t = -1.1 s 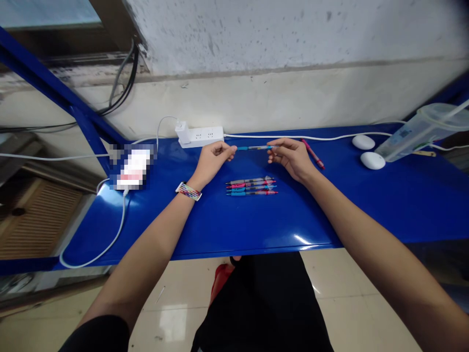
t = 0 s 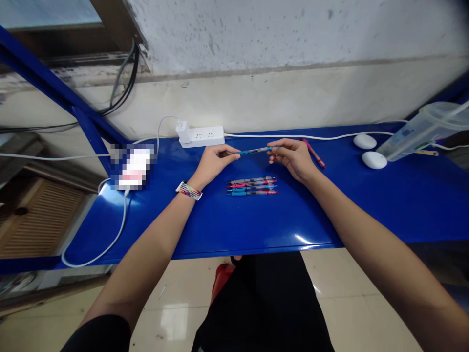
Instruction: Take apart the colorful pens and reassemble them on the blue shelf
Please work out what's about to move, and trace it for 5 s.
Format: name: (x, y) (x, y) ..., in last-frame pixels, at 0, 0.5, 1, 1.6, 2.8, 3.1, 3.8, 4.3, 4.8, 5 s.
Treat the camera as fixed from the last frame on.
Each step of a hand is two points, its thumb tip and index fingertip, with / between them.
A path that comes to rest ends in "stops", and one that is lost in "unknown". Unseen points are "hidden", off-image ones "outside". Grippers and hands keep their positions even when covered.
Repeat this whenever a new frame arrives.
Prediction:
right hand: (270, 150)/(269, 147) (280, 140)/(269, 139) (277, 137)/(267, 140) (277, 137)/(270, 136) (281, 137)/(273, 138) (282, 138)/(276, 137) (285, 137)/(277, 136) stops

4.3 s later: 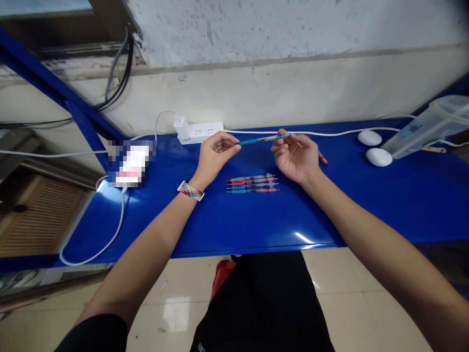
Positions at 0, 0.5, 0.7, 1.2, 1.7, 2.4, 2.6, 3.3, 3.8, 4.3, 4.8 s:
blue pen with blue clicker: (262, 140) (262, 141) (262, 142) (256, 147) (254, 166) (253, 173) stops
blue pen with red clicker: (253, 191) (253, 191) (253, 191) (253, 191) (253, 191) (253, 191) (253, 191) (251, 194) (254, 175) (253, 147) (253, 148)
left hand: (241, 148)/(237, 145) (240, 149)/(236, 146) (241, 150)/(237, 147) (241, 151)/(239, 149) (239, 167)/(239, 169) (239, 173)/(242, 175) (239, 172)/(243, 173) (240, 167)/(242, 171) (246, 155)/(246, 165) (239, 151)/(240, 152) (240, 152)/(240, 152)
right hand: (287, 132)/(278, 133) (288, 131)/(279, 135) (287, 131)/(280, 135) (273, 146)/(267, 144) (267, 168)/(266, 167) (271, 172)/(267, 173) (271, 172)/(268, 174) (247, 198)/(253, 196) (256, 180)/(259, 182) (271, 142)/(274, 147) (270, 146)/(274, 146)

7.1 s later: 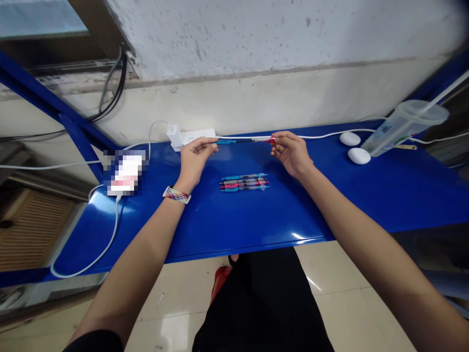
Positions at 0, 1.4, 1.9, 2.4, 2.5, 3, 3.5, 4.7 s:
blue pen with red clicker: (245, 141) (247, 139) (244, 147) (245, 148) (244, 148) (244, 152) (244, 151) (248, 144)
left hand: (215, 146)/(217, 140) (216, 143)/(216, 143) (224, 147)/(224, 157) (230, 154)/(229, 144) (230, 155)/(230, 144) (232, 157)/(232, 152) (233, 157)/(232, 155) (231, 153)/(230, 148)
right hand: (274, 142)/(274, 137) (279, 139)/(278, 134) (263, 149)/(263, 146) (262, 146)/(262, 144) (262, 147)/(262, 145) (259, 149)/(260, 147) (262, 147)/(260, 145) (272, 135)/(257, 139)

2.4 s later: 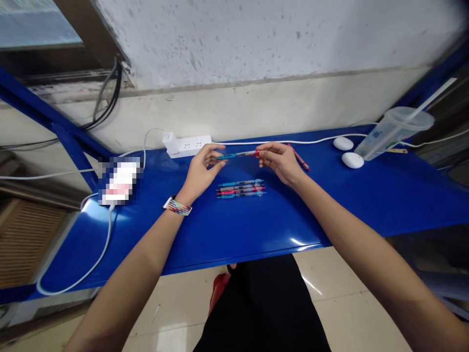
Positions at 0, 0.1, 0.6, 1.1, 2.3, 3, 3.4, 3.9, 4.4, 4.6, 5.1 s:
left hand: (226, 161)/(225, 151) (226, 161)/(225, 150) (228, 163)/(228, 159) (229, 164)/(228, 162) (227, 160)/(226, 155) stops
right hand: (258, 153)/(258, 151) (258, 153)/(258, 151) (255, 155)/(256, 153) (257, 154)/(256, 152) (267, 142)/(253, 145) (266, 141)/(251, 145) (264, 142)/(252, 146) (265, 144)/(255, 143) (270, 141)/(255, 141) (266, 142)/(258, 143) (268, 138)/(254, 137)

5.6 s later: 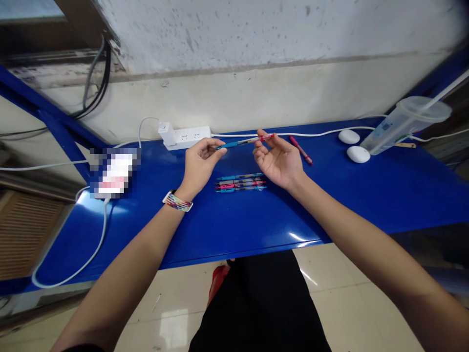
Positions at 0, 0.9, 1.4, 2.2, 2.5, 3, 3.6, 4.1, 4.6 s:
blue pen with red clicker: (245, 142) (244, 143) (244, 143) (241, 146) (241, 163) (241, 174) stops
left hand: (226, 150)/(224, 146) (225, 150)/(224, 146) (224, 150)/(223, 146) (224, 152)/(221, 147) (228, 161)/(229, 163) (229, 171)/(231, 173) (231, 161)/(234, 165) (220, 154)/(225, 158) (220, 154)/(225, 158)
right hand: (270, 132)/(257, 129) (268, 133)/(257, 132) (267, 134)/(256, 131) (257, 141)/(255, 143) (256, 162)/(251, 162) (257, 169)/(253, 171) (255, 160)/(250, 157) (250, 161)/(243, 157) (249, 165)/(242, 166)

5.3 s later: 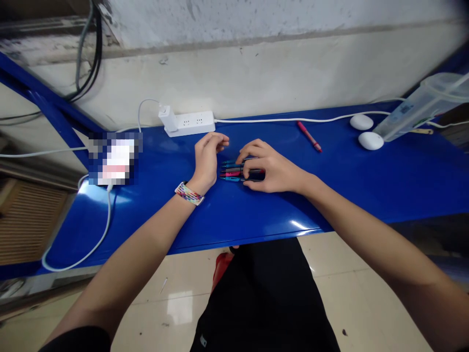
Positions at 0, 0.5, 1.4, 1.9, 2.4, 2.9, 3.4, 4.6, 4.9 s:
blue pen with blue clicker: (243, 179) (247, 160) (242, 134) (246, 131) (245, 131) (248, 125) stops
left hand: (221, 137)/(226, 143) (230, 135)/(234, 145) (233, 136)/(235, 135) (233, 130)/(229, 138) (223, 123)/(223, 153) (223, 128)/(222, 127) (222, 124)/(223, 129) (218, 119)/(220, 139) (218, 118)/(219, 140)
right hand: (246, 182)/(249, 183) (250, 163)/(250, 165) (261, 130)/(263, 131) (266, 128)/(265, 126) (266, 128)/(267, 124) (275, 123)/(276, 121) (282, 123)/(281, 122) (285, 118)/(285, 121) (285, 118)/(285, 121)

